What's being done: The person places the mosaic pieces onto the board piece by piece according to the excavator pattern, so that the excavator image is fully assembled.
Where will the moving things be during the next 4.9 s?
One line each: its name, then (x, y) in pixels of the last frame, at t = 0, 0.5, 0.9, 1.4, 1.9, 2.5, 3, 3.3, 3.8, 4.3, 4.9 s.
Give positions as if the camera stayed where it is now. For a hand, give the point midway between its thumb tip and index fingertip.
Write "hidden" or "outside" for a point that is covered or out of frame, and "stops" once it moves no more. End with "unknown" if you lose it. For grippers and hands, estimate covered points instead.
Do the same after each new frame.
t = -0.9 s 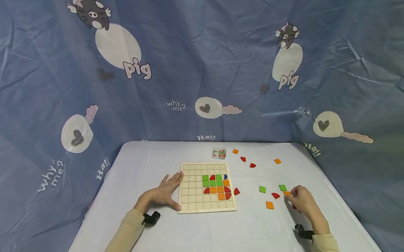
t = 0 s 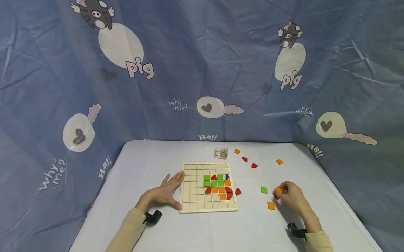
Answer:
orange square tile: (278, 190) (236, 193) (216, 198) stops
red quarter-circle tile: (238, 192) (238, 192) (238, 192) (238, 192) (238, 192) (238, 192) (238, 189) (237, 187) (238, 187) (229, 186) (208, 197)
right hand: (273, 191) (232, 194) (212, 199) (211, 197) (211, 198) (232, 187) (233, 191) (232, 189) (233, 189) (225, 188) (203, 198)

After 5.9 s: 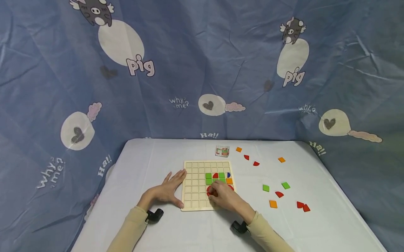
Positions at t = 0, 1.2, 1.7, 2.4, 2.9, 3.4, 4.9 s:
green square tile: (286, 185) (286, 185) (286, 185) (286, 185) (286, 185) (286, 183) (279, 181)
right hand: (205, 195) (254, 163) (252, 165) (260, 174) (285, 182) (284, 185) (251, 164)

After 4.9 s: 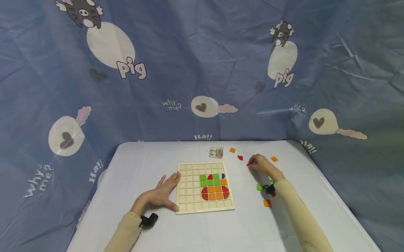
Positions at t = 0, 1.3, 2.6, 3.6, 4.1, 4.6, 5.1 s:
red quarter-circle tile: (249, 165) (249, 168) (202, 171) stops
right hand: (245, 165) (245, 168) (197, 172) (199, 169) (223, 149) (229, 150) (229, 152)

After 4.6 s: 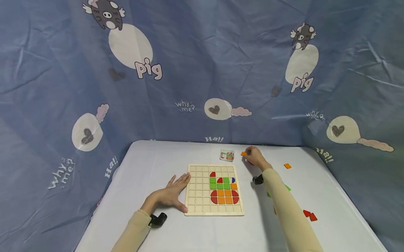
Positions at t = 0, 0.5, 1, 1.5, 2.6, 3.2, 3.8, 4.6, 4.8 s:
orange square tile: (244, 154) (244, 155) (237, 160) (221, 172) stops
right hand: (240, 154) (240, 155) (231, 160) (216, 174) (220, 167) (248, 161) (248, 166) stops

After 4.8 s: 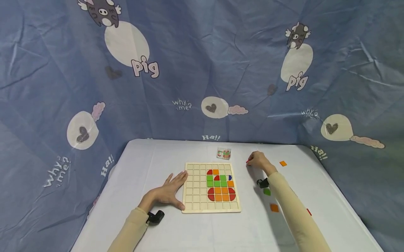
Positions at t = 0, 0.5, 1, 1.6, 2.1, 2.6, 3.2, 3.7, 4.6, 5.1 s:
red quarter-circle tile: (248, 162) (243, 161) (224, 169) (222, 171) stops
orange square tile: (283, 163) (283, 163) (283, 163) (283, 163) (283, 163) (283, 163) (283, 163) (283, 163) (282, 164) (268, 163)
right hand: (244, 163) (238, 164) (219, 171) (218, 172) (218, 172) (217, 171) (246, 171) (272, 168) (279, 165) (263, 165)

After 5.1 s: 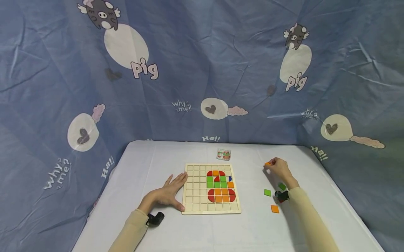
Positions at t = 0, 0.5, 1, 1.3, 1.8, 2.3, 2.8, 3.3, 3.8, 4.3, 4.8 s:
green square tile: (282, 186) (282, 186) (282, 186) (282, 186) (282, 186) (282, 186) (282, 186) (282, 185) (262, 178) (219, 175) (200, 177)
orange square tile: (268, 164) (223, 171) (203, 178) (203, 179) (204, 179) (204, 179) (204, 179) (204, 179) (204, 179) (204, 179) hidden
right hand: (263, 165) (218, 171) (198, 179) (198, 179) (201, 177) (243, 174) (276, 183) (279, 187) (258, 179) (215, 176) (196, 178)

